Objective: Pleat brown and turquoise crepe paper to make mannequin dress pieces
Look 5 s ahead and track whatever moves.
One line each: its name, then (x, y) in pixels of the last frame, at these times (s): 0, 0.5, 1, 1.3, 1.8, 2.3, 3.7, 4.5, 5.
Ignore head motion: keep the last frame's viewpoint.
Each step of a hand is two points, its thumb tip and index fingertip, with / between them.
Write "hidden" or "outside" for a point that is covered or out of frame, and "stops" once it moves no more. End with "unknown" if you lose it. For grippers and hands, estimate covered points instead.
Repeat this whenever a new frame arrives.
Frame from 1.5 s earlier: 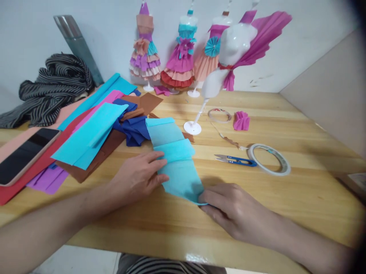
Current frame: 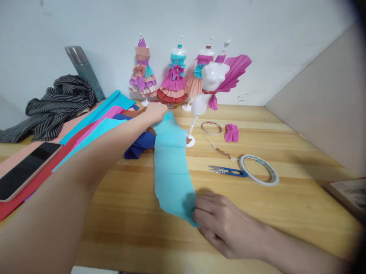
long turquoise crepe paper strip: (172, 164) (173, 164) (171, 154) (172, 151) (176, 156) (172, 145) (175, 154) stops
left hand: (160, 116)/(162, 115) (181, 135)/(179, 136) (177, 186)/(174, 192) (182, 205)/(179, 187) (184, 217)/(185, 210) (171, 162)/(172, 166) (177, 190)/(173, 196) (176, 189)/(171, 196) (176, 183)/(178, 183)
right hand: (201, 219)/(205, 233) (203, 206)/(202, 214) (192, 193)/(195, 202) (212, 189)/(204, 189) (207, 203)/(207, 212) (198, 169)/(195, 171) (203, 200)/(214, 212) (212, 194)/(216, 202) (206, 208)/(209, 216)

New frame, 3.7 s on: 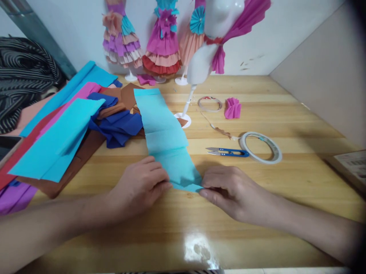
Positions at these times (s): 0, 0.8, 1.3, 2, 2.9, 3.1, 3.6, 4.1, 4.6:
blue thread snips: (228, 152) (228, 152) (228, 152) (228, 152) (228, 152) (225, 153) (224, 149) (223, 157) (223, 166)
left hand: (169, 181)/(165, 187) (169, 180)/(163, 187) (168, 175)/(170, 173) (166, 180)/(164, 190) (166, 184)/(166, 191) (163, 180)/(163, 187) (164, 159)/(159, 155) (166, 163)/(170, 153) (167, 168)/(177, 157)
right hand: (200, 189)/(212, 201) (210, 182)/(215, 191) (203, 197)/(207, 205) (199, 189)/(198, 193) (206, 193)/(207, 195) (222, 157)/(213, 156) (236, 154)/(225, 152) unknown

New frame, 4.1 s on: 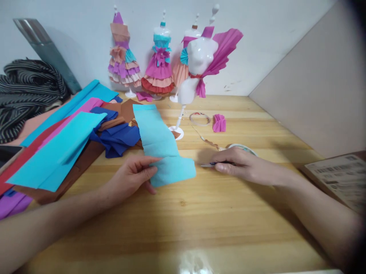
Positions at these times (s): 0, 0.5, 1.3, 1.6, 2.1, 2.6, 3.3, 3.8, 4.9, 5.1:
blue thread snips: (213, 166) (212, 174) (216, 176) (217, 175) (218, 173) (218, 173) (216, 173) (217, 174) (212, 178) (213, 178)
left hand: (161, 171)/(165, 163) (162, 176)/(171, 166) (164, 180)/(171, 159) (165, 181)/(173, 161) stops

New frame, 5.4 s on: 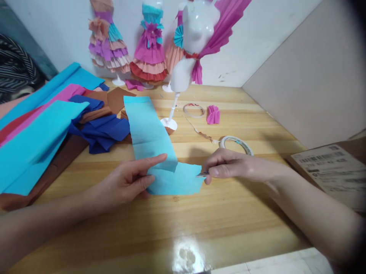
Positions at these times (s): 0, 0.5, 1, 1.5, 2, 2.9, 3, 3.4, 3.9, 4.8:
long turquoise crepe paper strip: (153, 147) (153, 146) (153, 147) (153, 147) (153, 147) (156, 149) (156, 149) (159, 152) stops
blue thread snips: (205, 174) (204, 173) (203, 173) (203, 171) (200, 173) (197, 166) (197, 167) (196, 169) (207, 163) (188, 173)
left hand: (156, 177)/(167, 156) (156, 176)/(167, 157) (157, 175)/(166, 156) (156, 175)/(165, 157) (156, 176)/(165, 158) (158, 180)/(164, 159) (162, 184)/(165, 159) (162, 181)/(165, 168) (162, 174)/(165, 173) (161, 176)/(164, 184)
right hand: (207, 174)/(207, 184) (205, 174)/(206, 184) (205, 174)/(204, 182) (206, 173)/(207, 183) (202, 174)/(203, 185) (200, 169)/(203, 179) (199, 170)/(203, 179) (197, 171)/(203, 181) (206, 168)/(210, 176) (187, 175)/(205, 182)

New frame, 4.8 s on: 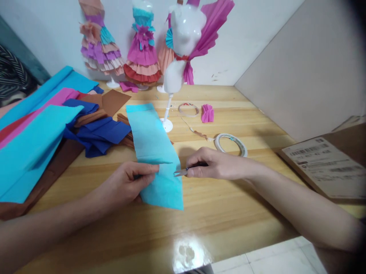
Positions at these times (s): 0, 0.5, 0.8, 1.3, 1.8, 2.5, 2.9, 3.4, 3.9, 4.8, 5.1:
blue thread snips: (185, 172) (187, 171) (185, 172) (183, 173) (182, 173) (181, 173) (179, 172) (176, 173) (174, 173) (171, 172) (171, 171)
left hand: (158, 176)/(162, 184) (159, 177)/(160, 189) (159, 177)/(165, 185) (158, 177)/(166, 181) (157, 179)/(163, 185) (157, 178)/(168, 178) (156, 178)/(165, 183) (156, 179)/(165, 187) (155, 179)/(161, 188) (155, 182)/(169, 165) (155, 183)/(167, 163)
right hand: (184, 174)/(202, 180) (185, 175)/(201, 180) (183, 176)/(198, 182) (183, 177)/(195, 184) (181, 177)/(191, 184) (180, 176)/(189, 184) (179, 174)/(190, 181) (174, 176)/(195, 179) (171, 174)/(195, 177) (168, 175)/(190, 177) (169, 174)/(188, 179)

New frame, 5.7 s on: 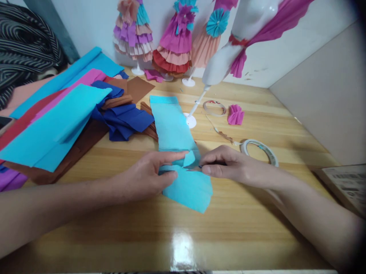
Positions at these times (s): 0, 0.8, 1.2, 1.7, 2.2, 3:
blue thread snips: (198, 168) (192, 169) (191, 169) (192, 169) (189, 169) (182, 169)
right hand: (200, 170)/(220, 178) (191, 172)/(213, 177) (190, 173)/(208, 180) (192, 171)/(209, 181) (187, 174)/(200, 182) (181, 174)/(197, 181)

